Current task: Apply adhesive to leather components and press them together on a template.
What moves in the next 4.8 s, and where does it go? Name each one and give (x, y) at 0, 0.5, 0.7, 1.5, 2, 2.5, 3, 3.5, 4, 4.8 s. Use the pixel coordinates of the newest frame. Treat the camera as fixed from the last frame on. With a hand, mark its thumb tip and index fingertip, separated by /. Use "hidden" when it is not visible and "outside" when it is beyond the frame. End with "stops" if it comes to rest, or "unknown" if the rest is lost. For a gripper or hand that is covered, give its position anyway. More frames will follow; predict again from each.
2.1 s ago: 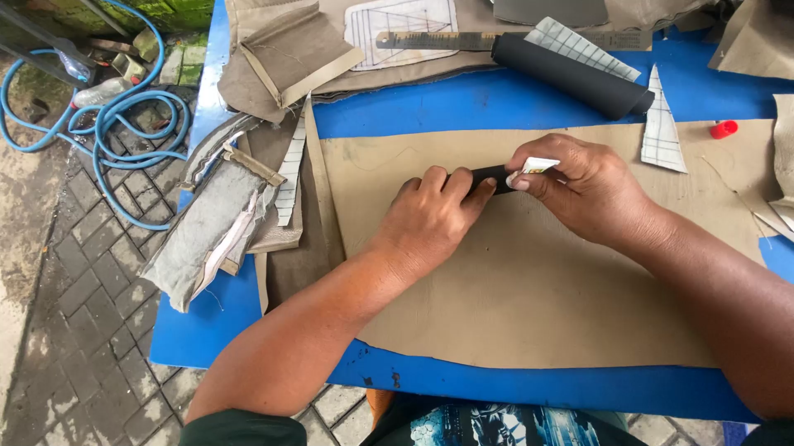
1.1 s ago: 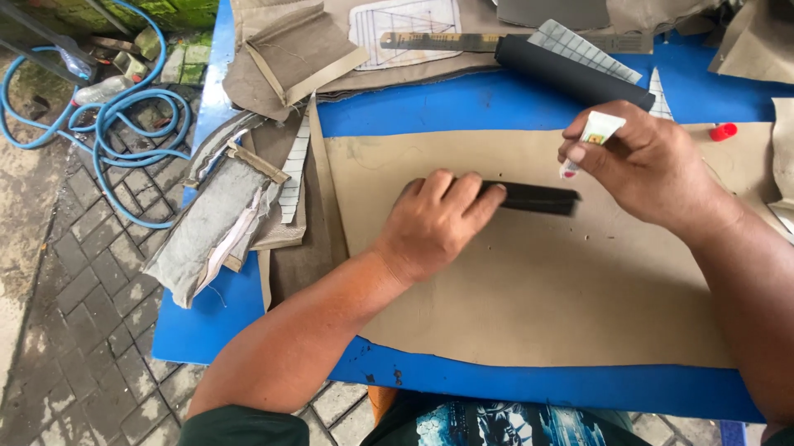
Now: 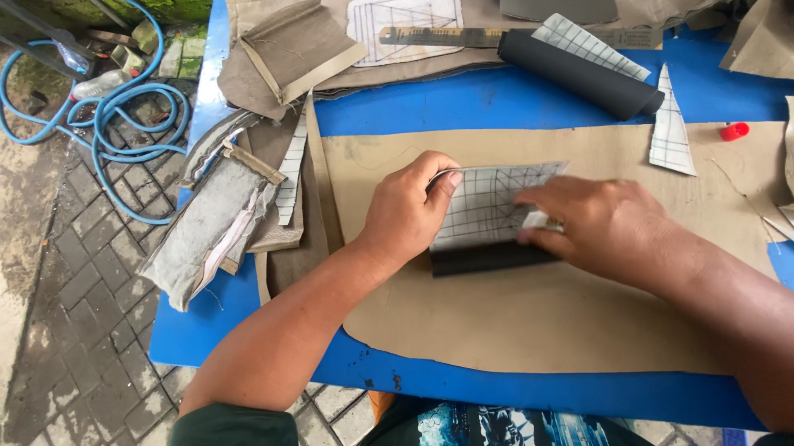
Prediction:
black leather piece with white grid backing: (496, 219) (535, 143) (536, 143) (519, 176) (518, 174) (517, 176) (517, 175) (516, 172) (519, 165) (513, 171)
small white glue tube: (541, 222) (536, 216) (545, 232) (539, 229) (481, 256) (508, 249) (553, 249) (553, 253) (565, 228) (554, 257)
left hand: (455, 176)/(453, 176) (466, 190)/(429, 111) (485, 240)/(489, 204) (457, 267)/(487, 231) (450, 273)/(478, 231) (455, 265)/(484, 233) (456, 267)/(487, 235) (474, 259)/(468, 258) (471, 224)/(471, 234) (498, 257)/(506, 246)
right hand: (525, 236)/(518, 198) (548, 213)/(552, 205) (538, 246)/(540, 224) (537, 245)/(511, 233) (471, 270)/(457, 248) (501, 267)/(487, 251) (548, 269)/(532, 251) (559, 271)/(541, 254) (563, 245)/(555, 234) (571, 259)/(577, 261)

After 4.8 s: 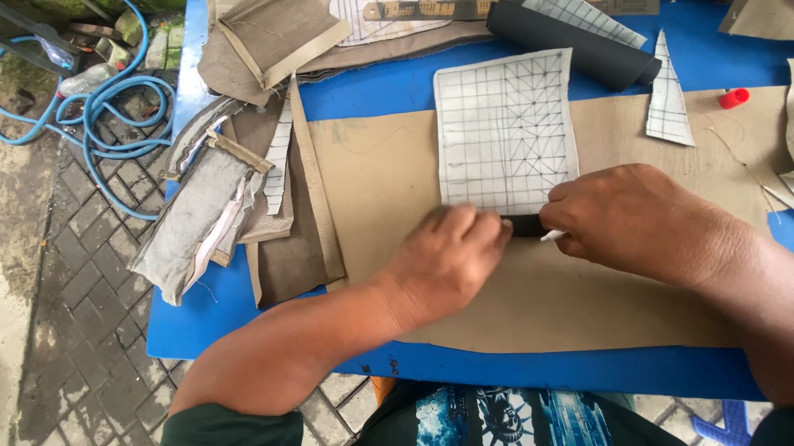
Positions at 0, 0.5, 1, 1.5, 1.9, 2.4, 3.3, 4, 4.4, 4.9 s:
black leather piece with white grid backing: (507, 146) (509, 162) (512, 158) (512, 162) (512, 161) (510, 150) (511, 145) (510, 137) (511, 140) (512, 145)
small white glue tube: (552, 234) (559, 188) (493, 218) (546, 202) (566, 198) (570, 196) (566, 189) (505, 181) (481, 183) (549, 170)
left hand: (494, 236)/(502, 223) (527, 327)/(523, 245) (532, 367)/(507, 250) (543, 336)/(528, 234) (535, 313)/(525, 236) (482, 219)/(487, 205) (533, 299)/(527, 221) (543, 327)/(528, 219) (543, 325)/(522, 226) (541, 302)/(536, 210)
right hand: (570, 236)/(575, 237) (556, 201)/(527, 194) (484, 232)/(472, 212) (539, 223)/(525, 208) (560, 217)/(553, 210) (559, 213)/(557, 210) (565, 208)/(575, 197) (490, 194)/(477, 173) (470, 195)/(459, 181) (544, 185)/(530, 176)

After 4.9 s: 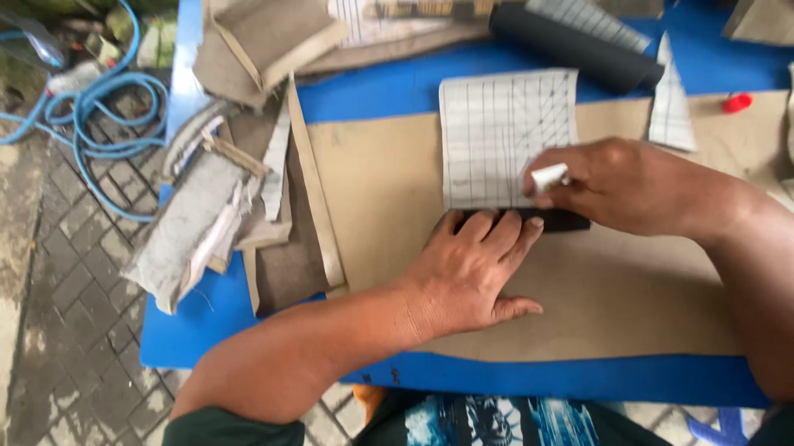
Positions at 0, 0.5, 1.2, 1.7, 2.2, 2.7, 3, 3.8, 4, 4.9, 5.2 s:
black leather piece with white grid backing: (511, 154) (510, 153) (512, 160) (510, 147) (512, 159) (506, 174) (503, 184) (494, 186) (493, 165) (501, 183) (499, 173)
small white glue tube: (548, 178) (582, 152) (558, 152) (564, 212) (570, 194) (563, 241) (561, 222) (525, 186) (472, 185) (545, 221) (555, 205)
left hand: (541, 311)/(536, 219) (530, 295)/(530, 215) (507, 251)/(525, 217) (490, 222)/(500, 198) (484, 204)/(487, 183) (466, 228)/(469, 242) (532, 327)/(517, 238) (529, 331)/(509, 240) (517, 330)/(507, 253) (489, 244)/(512, 229) (487, 217)/(511, 200)
right hand: (544, 194)/(529, 184) (592, 177)/(557, 157) (543, 197)/(541, 160) (567, 217)/(547, 197) (561, 209)/(551, 188) (568, 236)/(547, 219) (562, 255)/(540, 214) (506, 214)/(504, 194) (452, 217)/(453, 181) (567, 230)/(562, 235) (547, 227)/(545, 216)

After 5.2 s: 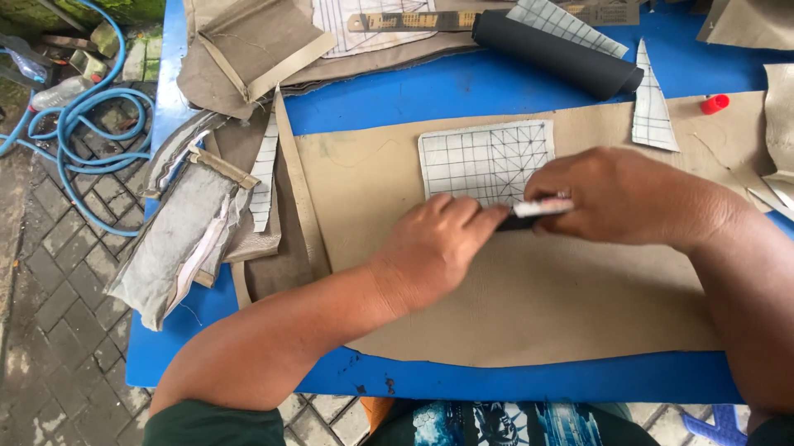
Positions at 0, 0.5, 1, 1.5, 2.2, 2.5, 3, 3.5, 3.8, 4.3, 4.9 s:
black leather piece with white grid backing: (488, 177) (488, 177) (481, 167) (492, 176) (494, 168) (490, 164) (478, 200) (467, 204) (453, 207) (481, 203) (495, 197)
small white glue tube: (543, 207) (543, 155) (470, 187) (571, 164) (538, 164) (529, 173) (520, 206) (491, 185) (468, 187) (516, 186) (536, 193)
left hand: (477, 221)/(500, 204) (517, 317)/(492, 216) (518, 319)/(486, 220) (507, 290)/(494, 210) (474, 206)/(502, 179) (490, 251)/(482, 185) (514, 314)/(498, 229) (514, 308)/(503, 226) (519, 314)/(502, 231) (514, 309)/(505, 229) (468, 222)/(492, 199)
right hand: (536, 229)/(534, 218) (511, 176)/(508, 152) (461, 197)/(450, 183) (551, 180)/(547, 171) (528, 171)/(520, 162) (509, 201)/(517, 159) (513, 228)/(502, 199) (473, 196)/(460, 169) (461, 201)/(447, 175) (514, 193)/(494, 193) (533, 229)/(528, 202)

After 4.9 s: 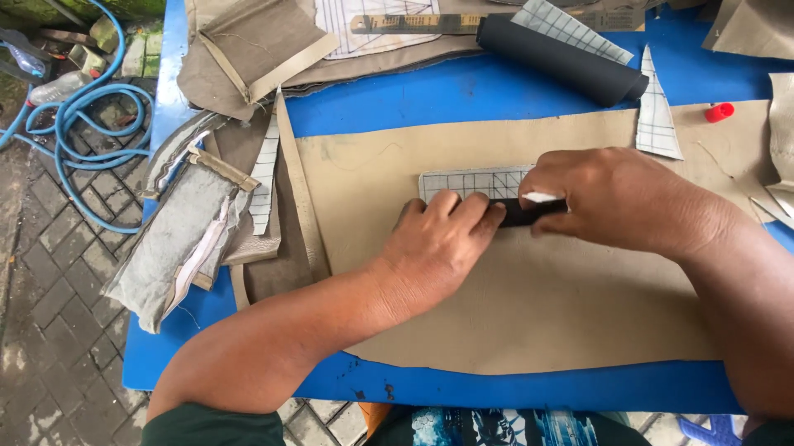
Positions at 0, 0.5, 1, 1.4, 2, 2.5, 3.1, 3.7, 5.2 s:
black leather piece with white grid backing: (499, 201) (495, 179) (494, 181) (505, 200) (490, 165) (460, 162) (462, 177) stops
small white glue tube: (540, 197) (537, 159) (540, 164) (565, 145) (602, 91) (525, 249) (515, 236) (464, 271) (530, 242)
left hand: (471, 226)/(496, 203) (503, 266)/(500, 197) (470, 189)/(470, 187) (478, 231)/(469, 211) (466, 261)/(496, 233) (470, 276)/(471, 260) (437, 279)/(466, 228) (435, 272)/(470, 227) (452, 289)/(457, 261)
right hand: (536, 233)/(531, 206) (535, 158)/(539, 162) (525, 181)/(515, 172) (539, 169)/(534, 152) (564, 99)/(579, 88) (536, 261)/(536, 265) (493, 259)/(477, 238) (455, 295)/(445, 272) (541, 283)/(526, 255)

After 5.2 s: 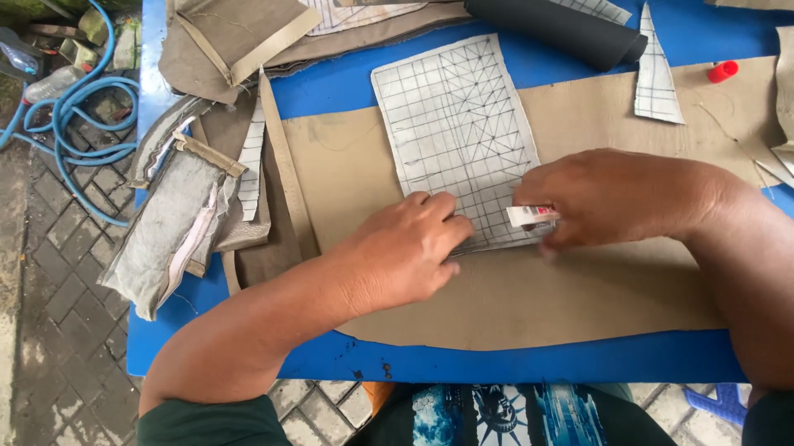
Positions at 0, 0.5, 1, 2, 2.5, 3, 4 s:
black leather piece with white grid backing: (459, 146) (457, 135) (458, 138) (462, 136) (460, 138) (453, 137) (460, 123)
small white glue tube: (531, 216) (528, 180) (528, 177) (471, 203) (522, 178) (533, 194) (526, 176)
left hand: (452, 268)/(456, 238) (431, 216)/(442, 223) (475, 260)/(506, 221) (509, 364)/(508, 243) (508, 369)/(510, 245) (496, 305)/(503, 211) (424, 185)/(438, 199)
right hand: (543, 257)/(527, 230) (529, 200)/(532, 188) (531, 199)/(540, 184) (449, 225)/(442, 203) (505, 205)/(496, 195) (537, 237)/(521, 212) (542, 183)/(518, 174)

